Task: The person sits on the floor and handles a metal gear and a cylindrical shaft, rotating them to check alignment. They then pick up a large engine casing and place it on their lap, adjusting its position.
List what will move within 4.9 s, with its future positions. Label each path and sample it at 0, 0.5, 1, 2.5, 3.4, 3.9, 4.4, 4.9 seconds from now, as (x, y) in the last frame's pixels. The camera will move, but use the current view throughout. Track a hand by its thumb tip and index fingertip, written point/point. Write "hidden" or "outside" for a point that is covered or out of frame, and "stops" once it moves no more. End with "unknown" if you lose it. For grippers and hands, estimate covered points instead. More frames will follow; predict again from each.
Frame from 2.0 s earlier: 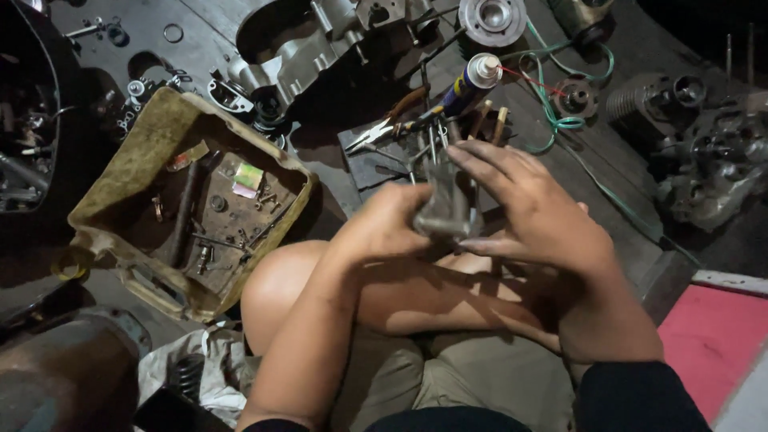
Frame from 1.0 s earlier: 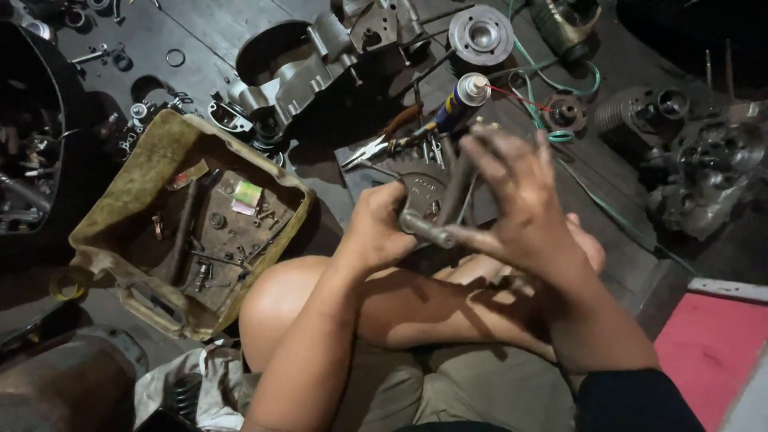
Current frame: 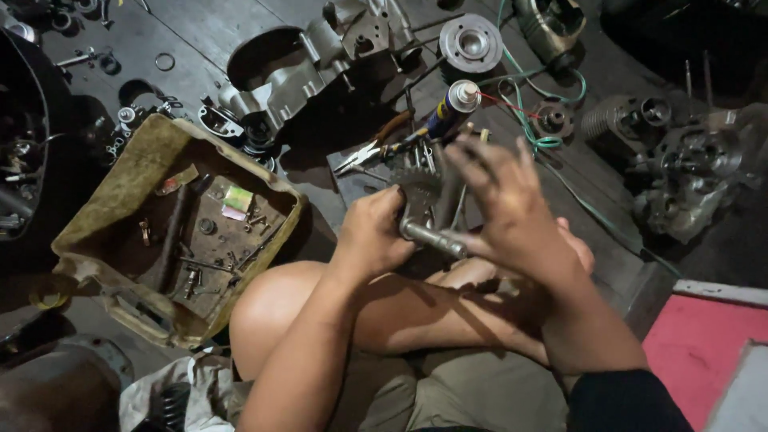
metal sector gear with splined shaft: (415, 214) (409, 236) (413, 244) (398, 192) (409, 222) (412, 220) (413, 222) (406, 217)
gray cylindrical tube: (450, 196) (437, 210) (432, 220) (445, 202) (451, 211) (437, 208) (442, 204) (456, 207)
left hand: (416, 230)/(412, 210) (403, 258)/(408, 242) (413, 268)/(411, 256) (421, 221)/(415, 210) (442, 226)/(433, 232) (445, 231)/(426, 237) (435, 221)/(421, 213) (437, 234)/(416, 235)
right hand: (437, 236)/(451, 148) (444, 257)/(434, 163) (443, 266)/(428, 175) (436, 258)/(457, 175) (453, 221)/(455, 191) (449, 208)/(452, 203) (432, 219)/(447, 192) (462, 203)/(462, 183)

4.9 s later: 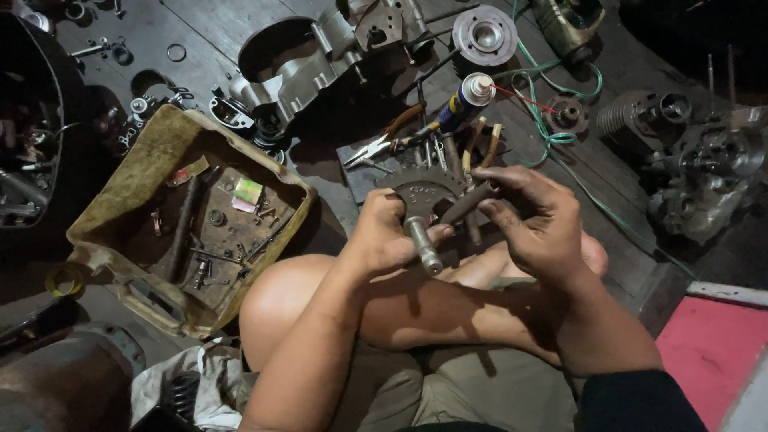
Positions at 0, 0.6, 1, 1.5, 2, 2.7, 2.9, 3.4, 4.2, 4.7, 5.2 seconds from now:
metal sector gear with splined shaft: (418, 211) (413, 200) (431, 210) (435, 227) (430, 230) (426, 225) (432, 230) (432, 231) (425, 226) (418, 217) (414, 214)
gray cylindrical tube: (468, 203) (509, 192) (471, 176) (443, 186) (439, 190) (444, 187) (442, 187) (438, 188) (447, 190) (464, 185) (460, 175)
left hand: (448, 229)/(427, 229) (447, 218)/(443, 198) (465, 241)/(437, 228) (445, 251)/(427, 232) (443, 255)/(423, 236) (432, 245)/(417, 227) (444, 253)/(426, 236) (442, 254)/(424, 234) (444, 229)/(424, 226) (439, 232)/(416, 225) (439, 221)/(412, 223)
right hand: (474, 199)/(475, 178) (507, 180)/(509, 174) (475, 185)/(479, 159) (455, 190)/(455, 175) (448, 193)/(446, 181) (454, 189)/(455, 183) (451, 190)/(451, 184) (448, 189)/(450, 181) (459, 191)/(462, 181) (470, 194)/(450, 192) (467, 187)/(447, 190)

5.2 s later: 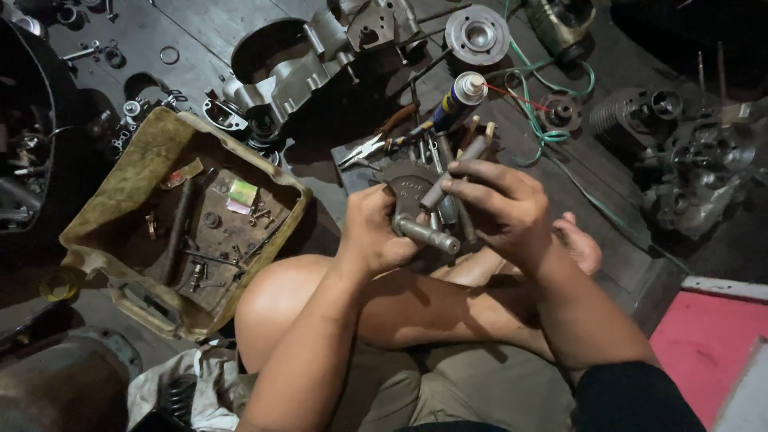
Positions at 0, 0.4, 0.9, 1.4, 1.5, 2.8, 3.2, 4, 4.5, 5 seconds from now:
metal sector gear with splined shaft: (409, 211) (411, 212) (411, 208) (411, 218) (411, 217) (410, 216) (408, 228) (403, 245) (400, 258) (410, 246)
gray cylindrical tube: (455, 172) (454, 172) (458, 167) (466, 162) (457, 171) (444, 175) (441, 187) (419, 213) (418, 225) (432, 203)
left hand: (435, 218)/(408, 221) (439, 226)/(416, 221) (437, 248)/(414, 223) (389, 196)/(394, 230) (389, 191)/(396, 231) (403, 198)/(396, 230) (400, 195)/(395, 236) (402, 219)/(397, 246) (401, 232)/(386, 253) (405, 233)/(398, 244)
right hand: (462, 183)/(442, 186) (456, 194)/(444, 196) (445, 212)/(447, 188) (451, 211)/(450, 190) (438, 229)/(434, 208) (434, 224)/(431, 209) (433, 250)/(427, 233) (425, 265)/(418, 261) (415, 282)/(418, 279) (440, 274)/(424, 253)

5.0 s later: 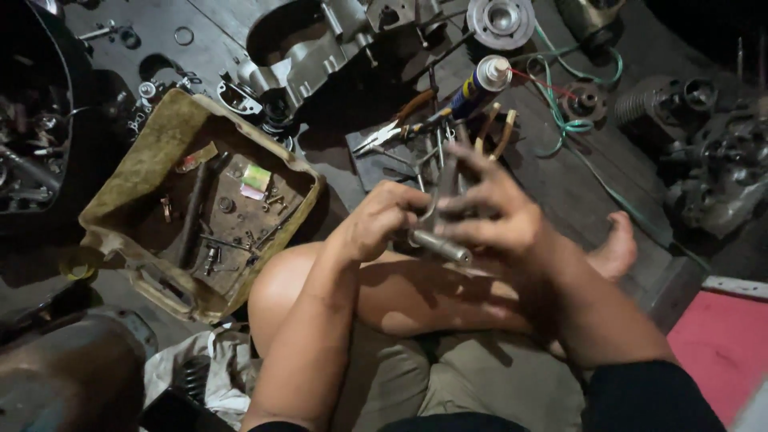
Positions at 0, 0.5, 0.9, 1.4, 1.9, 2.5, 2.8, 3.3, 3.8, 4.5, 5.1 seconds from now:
metal sector gear with splined shaft: (422, 233) (438, 206) (431, 195) (429, 192) (437, 193) (429, 196) (426, 199) (422, 196) (418, 188) (408, 187) (411, 188)
gray cylindrical tube: (446, 190) (468, 164) (465, 169) (435, 228) (432, 226) (451, 180) (461, 176) (455, 177) (448, 187) (448, 199) (454, 185)
left hand: (418, 220)/(410, 231) (439, 237)/(436, 224) (443, 222)/(424, 206) (429, 203)/(427, 205) (425, 195)/(432, 200) (412, 193)/(422, 205) (401, 192)/(410, 211) (396, 185)/(403, 207) (393, 172)/(401, 199) (387, 201)/(401, 187) (385, 213)/(399, 185)
right hand: (453, 262)/(436, 240) (459, 221)/(465, 199) (456, 223)/(466, 202) (430, 276)/(430, 250) (430, 262)/(431, 242) (438, 234)/(448, 211) (445, 217)/(458, 193) (444, 224)/(451, 204) (434, 233)/(447, 208) (435, 246)/(444, 224) (433, 229)/(447, 205)

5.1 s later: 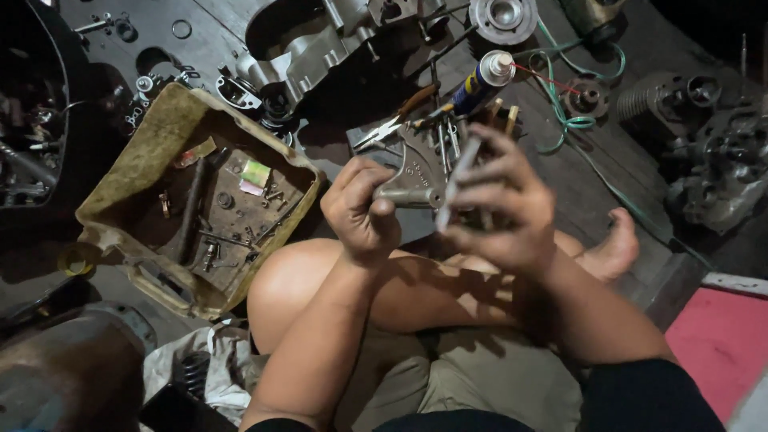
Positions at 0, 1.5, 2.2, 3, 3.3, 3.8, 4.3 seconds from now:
metal sector gear with splined shaft: (413, 186) (421, 200) (433, 197) (423, 185) (418, 186) (410, 187) (420, 208)
gray cylindrical tube: (456, 184) (447, 185) (457, 163) (440, 208) (441, 203) (454, 204) (486, 157)
left hand: (386, 212)/(400, 183) (386, 182)/(420, 200) (400, 167)/(415, 209) (398, 158)/(408, 205) (390, 148)/(410, 204) (385, 153)/(409, 203) (399, 170)/(406, 217)
right hand: (434, 228)/(448, 203) (423, 242)/(438, 217) (433, 207)/(451, 182) (427, 249)/(438, 192) (427, 243)/(442, 196) (444, 260)/(450, 209) (474, 195)/(487, 153)

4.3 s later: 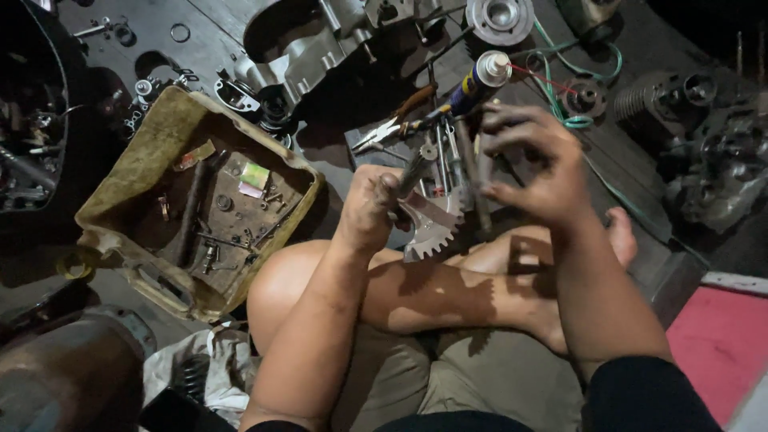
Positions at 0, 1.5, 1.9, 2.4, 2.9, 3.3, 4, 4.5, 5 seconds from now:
metal sector gear with splined shaft: (420, 206) (421, 207) (421, 205) (421, 192) (437, 156) (428, 202) (420, 197) (419, 192) (424, 190)
gray cylindrical tube: (486, 156) (465, 209) (463, 204) (454, 228) (504, 176) (467, 193) (444, 208) (438, 218) (441, 215)
left hand: (399, 169)/(406, 215) (404, 168)/(407, 215) (403, 171)/(406, 213) (393, 158)/(410, 204) (435, 182)/(433, 172) (446, 215)/(421, 205) (416, 188)/(421, 183) (421, 187)/(427, 190) (423, 187)/(431, 179)
right hand: (474, 193)/(487, 152) (463, 268)/(464, 219) (459, 262)/(463, 213) (457, 290)/(457, 238) (483, 235)/(511, 185) (458, 246)/(460, 210) (437, 257)/(435, 219) (441, 279)/(431, 239) (429, 266)/(439, 222)

